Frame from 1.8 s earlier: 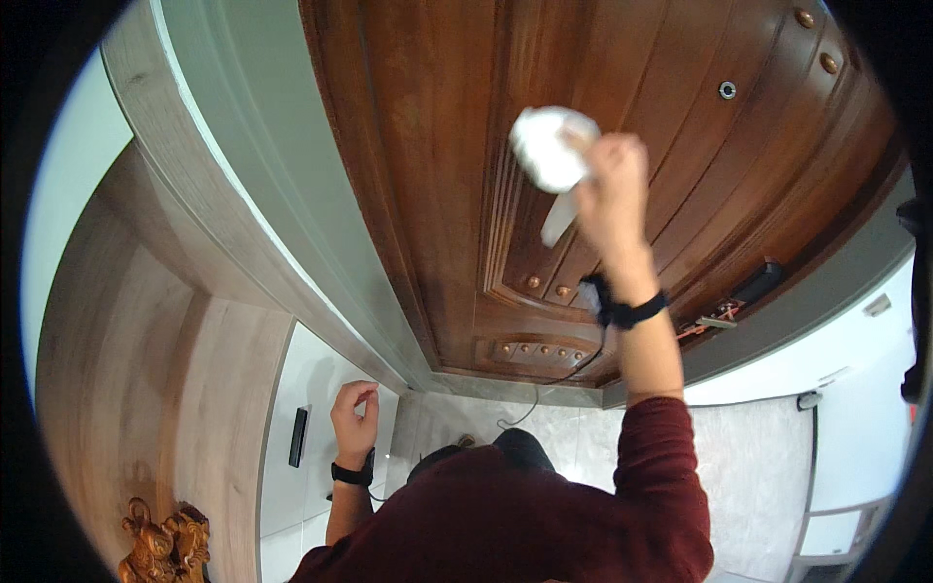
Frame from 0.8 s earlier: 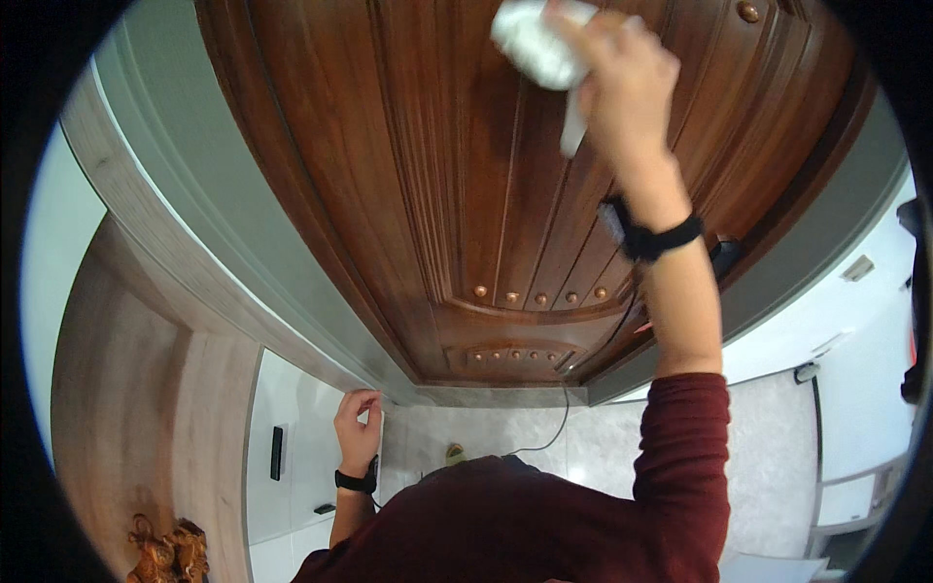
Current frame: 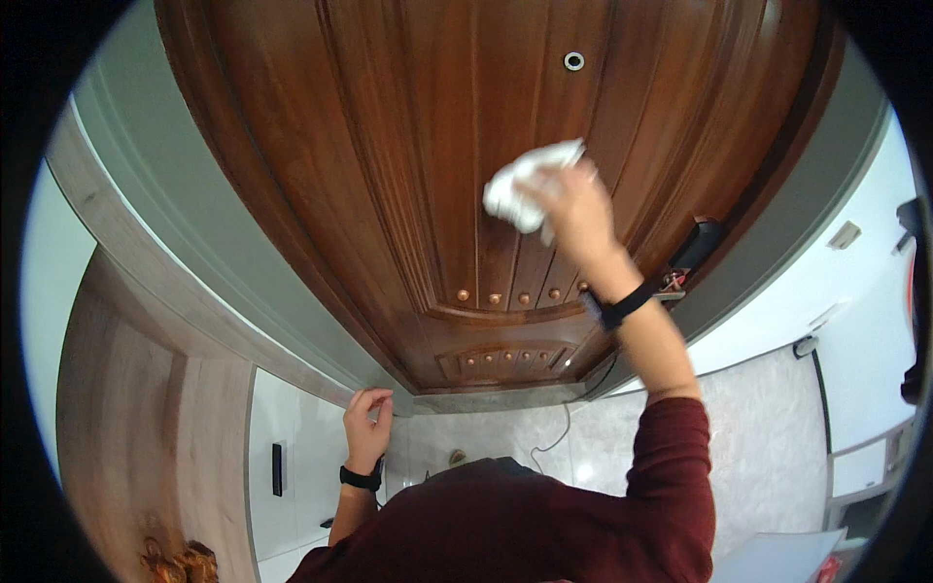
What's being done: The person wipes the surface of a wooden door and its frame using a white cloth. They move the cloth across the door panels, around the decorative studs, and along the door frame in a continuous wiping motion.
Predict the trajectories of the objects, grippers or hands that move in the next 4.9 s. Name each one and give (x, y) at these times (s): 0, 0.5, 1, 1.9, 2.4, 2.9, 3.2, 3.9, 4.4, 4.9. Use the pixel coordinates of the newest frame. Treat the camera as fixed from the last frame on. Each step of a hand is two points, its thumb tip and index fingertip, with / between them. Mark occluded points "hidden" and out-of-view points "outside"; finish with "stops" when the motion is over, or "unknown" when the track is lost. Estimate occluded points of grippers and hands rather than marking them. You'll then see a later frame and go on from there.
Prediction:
white cloth: (525, 188) (611, 97) (596, 194) (624, 218) (710, 102) (637, 250) (748, 86) (710, 153) (622, 246) (642, 150)
left hand: (386, 399)/(388, 393) (382, 397)/(383, 390) (367, 386)/(369, 380) (376, 357)/(378, 349) (411, 367)/(412, 359) (442, 372)/(444, 365) (448, 376)/(450, 369) (461, 371)/(463, 364) (430, 390)/(432, 382) (429, 393)/(432, 385)
right hand: (552, 202)/(521, 186) (610, 128)/(588, 87) (614, 213)/(589, 188) (647, 230)/(625, 209) (707, 131)/(701, 95) (660, 259)/(641, 239) (760, 83)/(760, 57) (718, 179)/(718, 137) (621, 261)/(632, 228) (648, 185)/(645, 148)

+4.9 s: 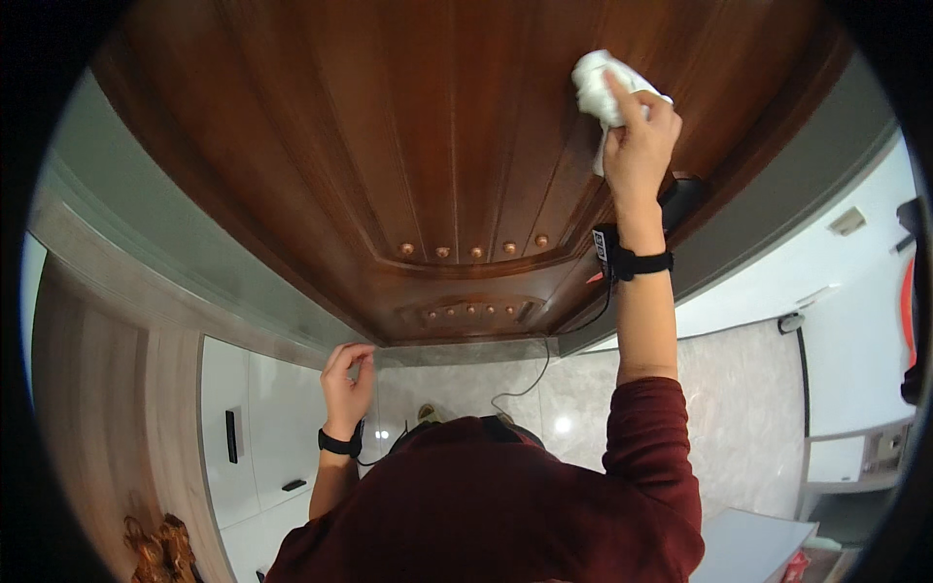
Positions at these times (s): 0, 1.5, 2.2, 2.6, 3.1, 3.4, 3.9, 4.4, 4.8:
white cloth: (609, 89) (478, 154) (383, 169) (395, 268) (306, 219) (348, 281) (282, 238) (274, 187) (338, 271)
left hand: (366, 357)/(369, 349) (335, 378)/(335, 370) (310, 399)/(308, 391) (284, 411)/(282, 405) (271, 408)/(267, 400) (259, 433)/(256, 427) (264, 415)/(259, 408) (264, 428)/(259, 421) (264, 422)/(259, 416)
right hand: (616, 129)/(611, 85) (487, 183)/(460, 157) (401, 191)/(371, 166) (405, 275)/(387, 253) (319, 232)/(299, 225) (344, 281)/(340, 282) (296, 254)/(275, 250) (300, 207)/(268, 198) (349, 276)/(337, 272)

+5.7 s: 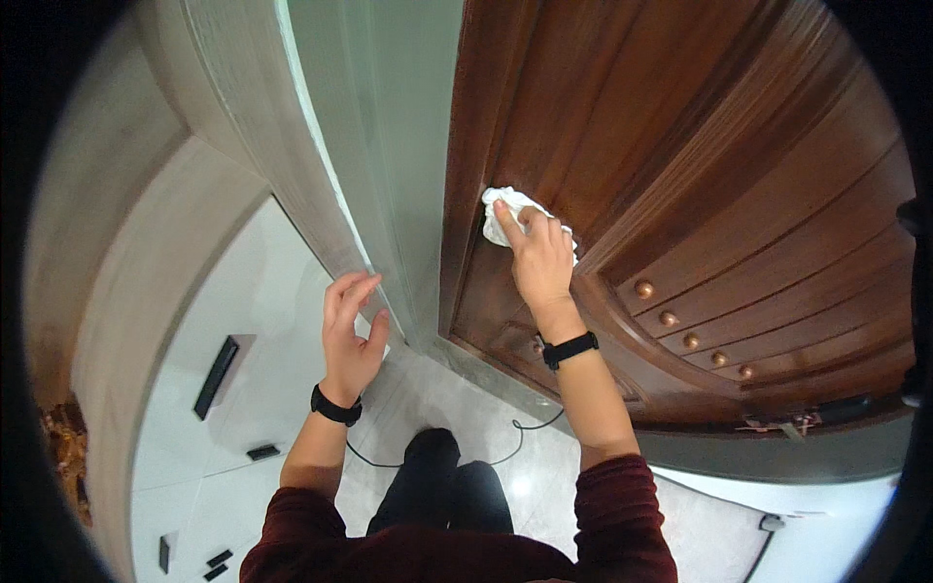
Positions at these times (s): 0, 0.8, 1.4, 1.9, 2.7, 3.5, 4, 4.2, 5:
white cloth: (513, 217) (483, 277) (481, 296) (596, 256) (721, 357) (732, 344) (759, 376) (751, 360) (736, 376)
left hand: (380, 314)/(377, 280) (410, 275)/(397, 254) (417, 267)/(393, 247) (420, 298)/(408, 276) (411, 349)/(414, 343) (418, 349)/(421, 345) (429, 349)/(433, 345) (430, 351)/(434, 347) (438, 354)/(442, 352)
right hand: (522, 236)/(497, 202) (504, 281)/(485, 271) (487, 304)/(477, 295) (574, 270)/(593, 251) (702, 363)/(724, 357) (718, 346)/(749, 344) (742, 375)/(767, 374) (737, 361)/(768, 364) (725, 385)/(748, 373)

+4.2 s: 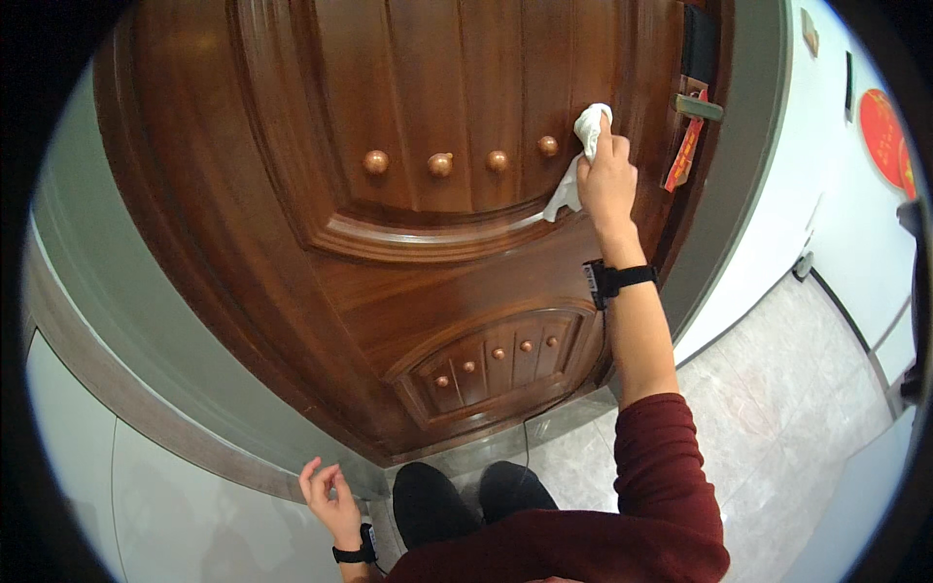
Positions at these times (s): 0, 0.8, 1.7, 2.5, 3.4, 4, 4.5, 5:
white cloth: (590, 136) (608, 175) (611, 185) (537, 242) (369, 278) (262, 309) (182, 242) (191, 270)
left hand: (336, 474)/(335, 468) (347, 471)/(347, 466) (339, 484)/(340, 479) (355, 474)/(357, 469) (347, 503)/(346, 496) (333, 525)/(332, 520) (338, 539)/(337, 535) (337, 527)/(334, 521)
right hand: (584, 156)/(604, 114) (614, 194)/(613, 158) (600, 215)/(618, 174) (531, 275)/(544, 230) (389, 295)/(364, 285) (285, 324)/(261, 312) (217, 263)/(178, 252) (216, 296)/(178, 265)

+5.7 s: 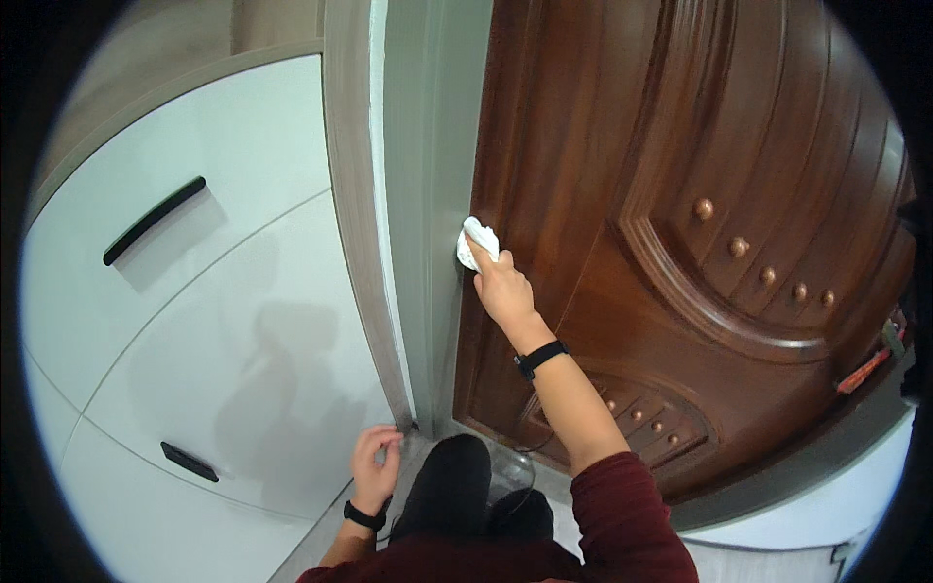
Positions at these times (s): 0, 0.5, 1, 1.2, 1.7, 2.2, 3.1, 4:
white cloth: (477, 243) (529, 295) (484, 202) (475, 239) (474, 256) (499, 226) (501, 270) (584, 296)
left hand: (392, 444)/(397, 439) (395, 446)/(400, 442) (400, 437)/(404, 433) (395, 435)/(400, 430) (393, 447)/(397, 442) (396, 439)/(401, 435) (409, 438)/(414, 433) (412, 427)/(416, 423)
right hand: (480, 281)/(467, 239) (549, 285)/(508, 305) (489, 237)/(482, 195) (481, 271)/(467, 233) (482, 284)/(470, 246) (498, 262)/(500, 216) (496, 300)/(502, 256) (593, 323)/(581, 294)

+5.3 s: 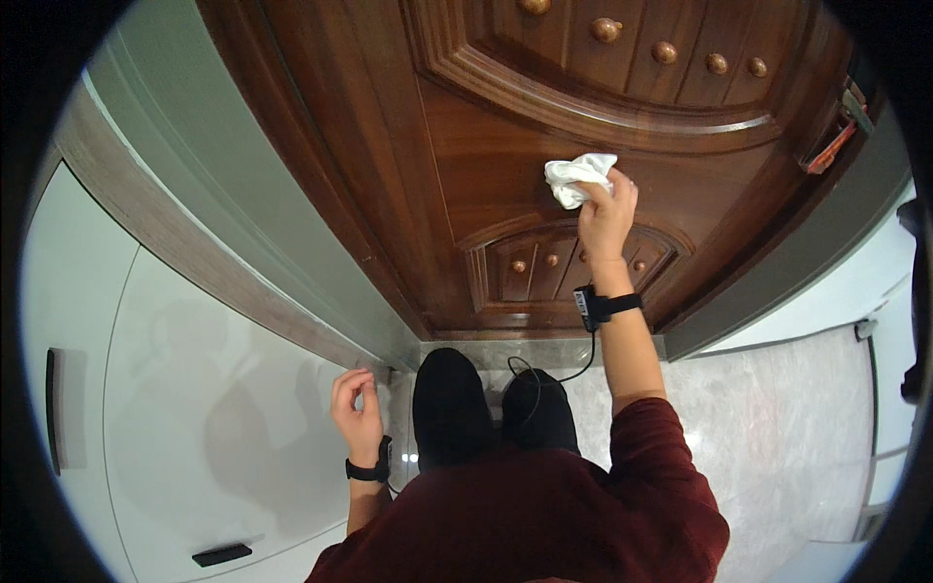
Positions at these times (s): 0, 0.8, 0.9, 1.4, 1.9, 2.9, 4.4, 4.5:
white cloth: (577, 179) (568, 241) (607, 241) (592, 239) (531, 262) (542, 273) (608, 259) (589, 276)
left hand: (367, 381)/(368, 377) (363, 377)/(364, 372) (363, 377)/(363, 372) (368, 376)/(369, 370) (373, 383)/(374, 377) (372, 390)/(372, 383) (383, 376)/(385, 370) (385, 373)/(387, 368)
right hand: (585, 194)/(574, 183) (577, 248)/(571, 239) (613, 250)/(609, 237) (585, 249)/(596, 239) (520, 277)/(518, 274) (551, 287)/(555, 267) (602, 278)/(625, 251) (588, 296)/(597, 268)

